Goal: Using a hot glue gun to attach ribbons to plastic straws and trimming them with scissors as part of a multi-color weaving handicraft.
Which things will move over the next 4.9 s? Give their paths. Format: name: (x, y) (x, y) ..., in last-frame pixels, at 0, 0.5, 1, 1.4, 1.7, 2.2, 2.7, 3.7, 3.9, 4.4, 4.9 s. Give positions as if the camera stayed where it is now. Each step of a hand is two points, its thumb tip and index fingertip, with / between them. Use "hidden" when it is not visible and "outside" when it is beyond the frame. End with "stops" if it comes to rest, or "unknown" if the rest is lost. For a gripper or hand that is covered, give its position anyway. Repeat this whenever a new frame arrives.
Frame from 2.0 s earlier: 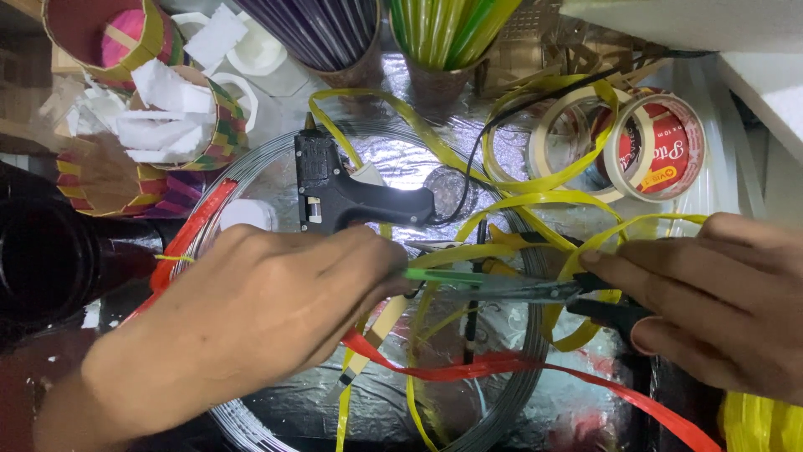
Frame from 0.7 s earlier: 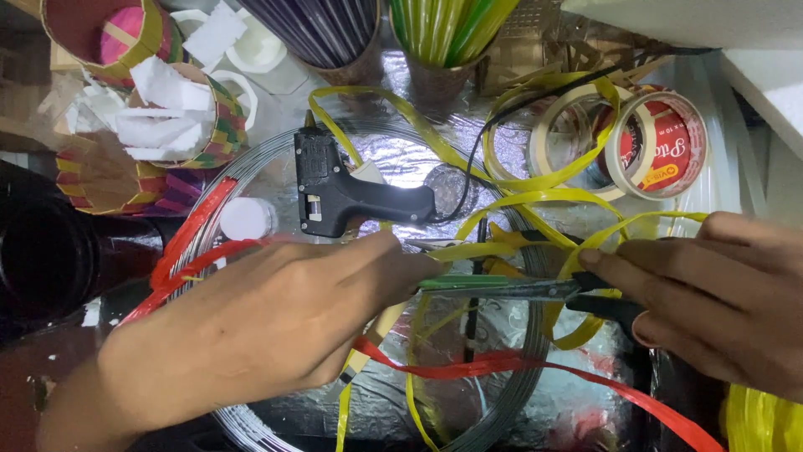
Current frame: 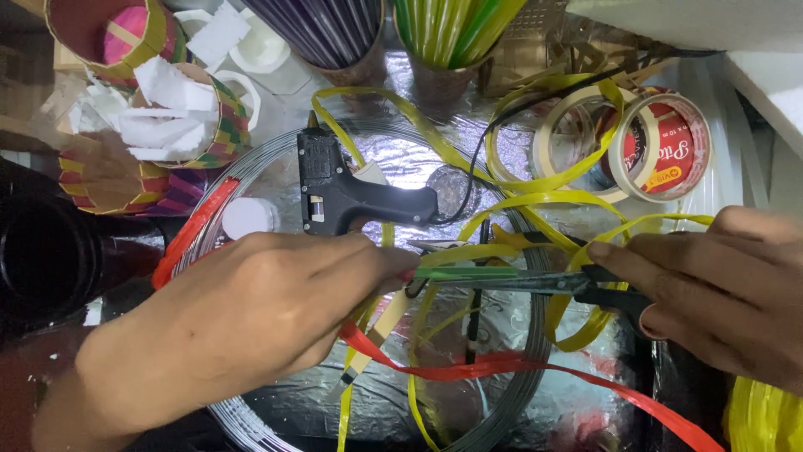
green plastic straw piece: (462, 272) (463, 274) (457, 274) (459, 270) (459, 267) (460, 268) (423, 221) (415, 216) (428, 226) (409, 214) (456, 186)
black-handled scissors: (580, 286) (582, 287) (581, 289) (582, 287) (582, 280) (583, 283) (535, 288) (522, 302) stops
cream utility knife: (378, 334) (378, 334) (378, 334) (378, 334) (378, 334) (378, 334) (378, 334) (371, 337) (382, 316) (539, 306) (753, 158)
left hand: (337, 283)/(401, 267) (339, 288)/(399, 273) (333, 292)/(389, 277) (371, 296)/(393, 270) (366, 288)/(392, 264) (366, 294)/(393, 267) (346, 262)/(356, 245) (363, 267)/(370, 237) (375, 274)/(392, 234) (357, 261)/(374, 228) (385, 267)/(451, 177)
right hand: (656, 320)/(597, 252) (655, 318)/(596, 252) (659, 321)/(599, 258) (664, 311)/(603, 257) (659, 308)/(605, 256) (654, 309)/(603, 251) (622, 325)/(580, 306) (430, 309)/(431, 309) (387, 306)/(422, 309) (621, 359)/(606, 319) (778, 211)/(765, 189)

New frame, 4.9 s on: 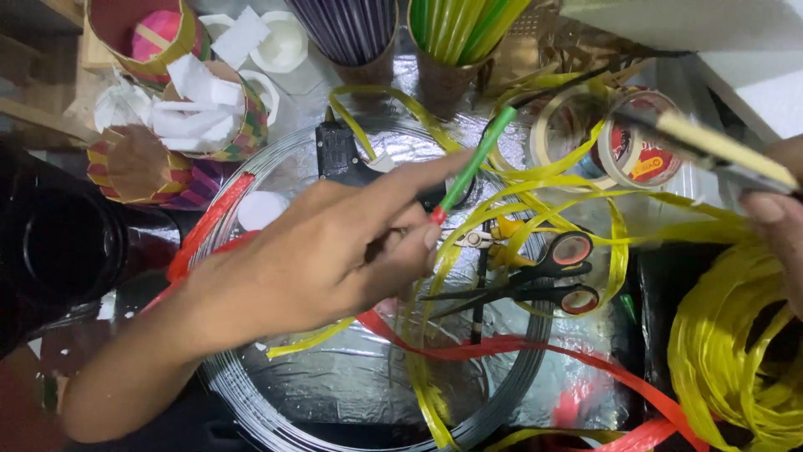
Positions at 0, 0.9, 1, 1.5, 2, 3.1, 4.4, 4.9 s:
green plastic straw piece: (474, 164) (482, 188) (483, 187) (485, 189) (490, 189) (491, 191) (491, 193) (489, 185)
cream utility knife: (721, 151) (639, 201) (639, 199) (641, 204) (653, 210) (655, 216) (660, 222) (615, 244)
left hand: (411, 240)/(470, 156) (464, 246)/(466, 218) (462, 247)/(465, 216) (464, 249)/(465, 218) (464, 251)/(467, 212) (464, 255)/(467, 218) (463, 253)/(470, 214) (463, 250)/(469, 204)
right hand: (746, 197)/(733, 180) (717, 261)/(686, 199) (722, 258)/(692, 198) (721, 267)/(689, 203) (725, 278)/(696, 207) (728, 283)/(704, 213) (735, 282)/(707, 216) (700, 294)/(660, 231)

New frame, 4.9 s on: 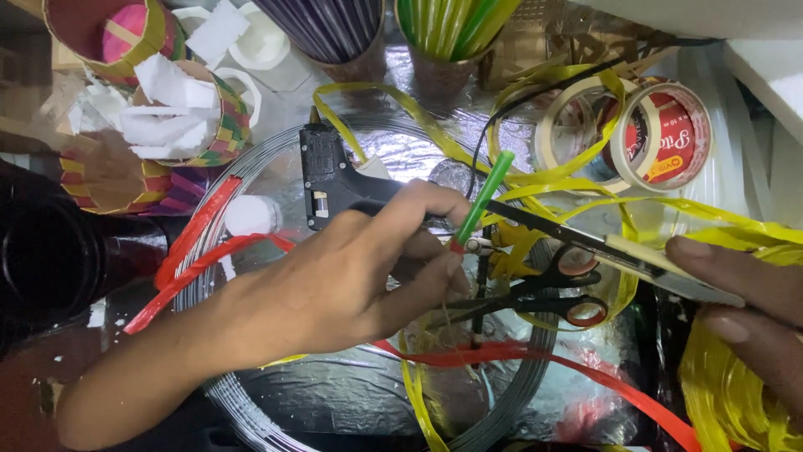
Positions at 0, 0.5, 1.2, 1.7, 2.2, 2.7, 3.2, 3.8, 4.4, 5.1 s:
green plastic straw piece: (483, 200) (489, 200) (487, 197) (485, 194) (487, 191) (489, 191) (487, 187) (484, 185) (485, 175) (504, 207)
cream utility knife: (627, 257) (626, 265) (615, 262) (610, 264) (611, 264) (612, 264) (633, 268) (655, 256) (576, 346) (722, 154)
left hand: (454, 272)/(460, 221) (454, 269)/(464, 218) (457, 266)/(465, 221) (454, 267)/(460, 219) (451, 262)/(461, 212) (448, 261)/(457, 211) (447, 258)/(456, 211) (444, 257)/(457, 209) (424, 231)/(461, 202) (429, 226)/(470, 216)
right hand: (722, 314)/(680, 242) (720, 330)/(682, 252) (707, 326)/(674, 244) (705, 329)/(670, 249) (704, 329)/(672, 248) (706, 329)/(668, 251) (731, 335)/(700, 259) (738, 321)/(715, 233) (629, 426)/(579, 316) (707, 219)/(708, 184)

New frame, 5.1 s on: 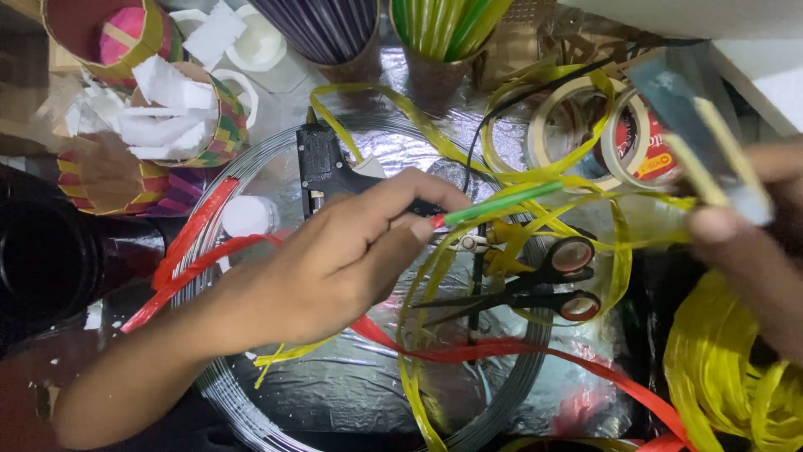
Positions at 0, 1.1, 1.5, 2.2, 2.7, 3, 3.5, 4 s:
green plastic straw piece: (499, 203) (473, 220) (495, 213) (492, 211) (468, 236) (471, 233) (468, 237) (475, 262)
black-handled scissors: (519, 290) (519, 290) (519, 290) (549, 281) (681, 254) (682, 254) (682, 253) (645, 263)
cream utility knife: (709, 151) (670, 232) (576, 197) (588, 219) stops
left hand: (426, 222)/(466, 212) (414, 247)/(470, 181) (380, 249)/(468, 209) (385, 234)/(477, 200) (407, 246)/(483, 216) (410, 246)/(486, 214) (395, 244)/(486, 217) (427, 265)/(499, 246)
right hand: (696, 215)/(697, 181) (676, 260)/(651, 232) (593, 229)/(582, 186) (634, 312)/(581, 254) (723, 227)/(726, 229) unknown

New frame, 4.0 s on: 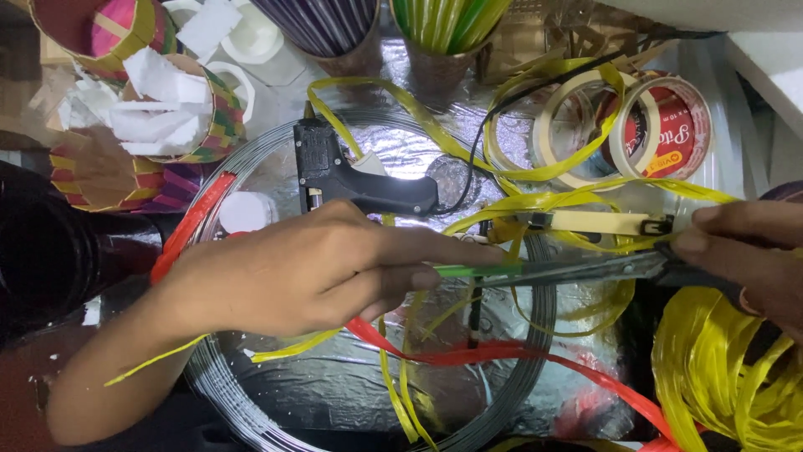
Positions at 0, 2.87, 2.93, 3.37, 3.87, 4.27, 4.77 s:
green plastic straw piece: (477, 270) (491, 266) (492, 267) (494, 271) (492, 263) (492, 267) (495, 270)
black-handled scissors: (652, 266) (668, 263) (667, 265) (662, 269) (666, 263) (667, 269) (669, 270)
right hand: (729, 274)/(693, 238) (704, 260)/(719, 214) (724, 271)/(710, 232) (748, 288)/(694, 246) (707, 255)/(713, 222) (721, 303)/(706, 240) (753, 282)/(710, 243)

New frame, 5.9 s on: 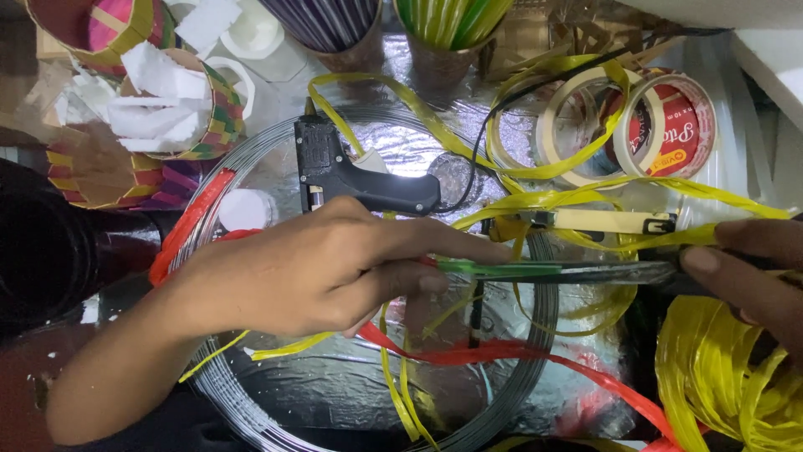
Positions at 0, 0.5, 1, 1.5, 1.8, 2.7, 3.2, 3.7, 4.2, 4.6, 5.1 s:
green plastic straw piece: (497, 270) (500, 274) (501, 275) (506, 276) (508, 272) (512, 262) (518, 264) (498, 211) (519, 259) (530, 255) (519, 217)
black-handled scissors: (668, 272) (661, 278) (652, 277) (661, 278) (666, 280) (679, 275) (688, 273) (600, 292) (533, 295) stops
left hand: (436, 273)/(510, 249) (436, 276)/(512, 256) (441, 281)/(515, 258) (439, 275)/(515, 260) (440, 271)/(519, 256) (448, 270)/(512, 246) (453, 266)/(518, 250) (436, 251)/(471, 200) (471, 313)/(489, 271) (498, 318)/(502, 279) (501, 278)/(497, 256)
right hand: (711, 320)/(708, 241) (713, 342)/(696, 256) (709, 330)/(687, 255) (712, 329)/(702, 254) (726, 344)/(704, 270) (707, 281)/(740, 244) (723, 289)/(753, 247) (610, 303)/(596, 260) (557, 300)/(550, 219) (563, 271)/(569, 214) (549, 241)/(590, 220)

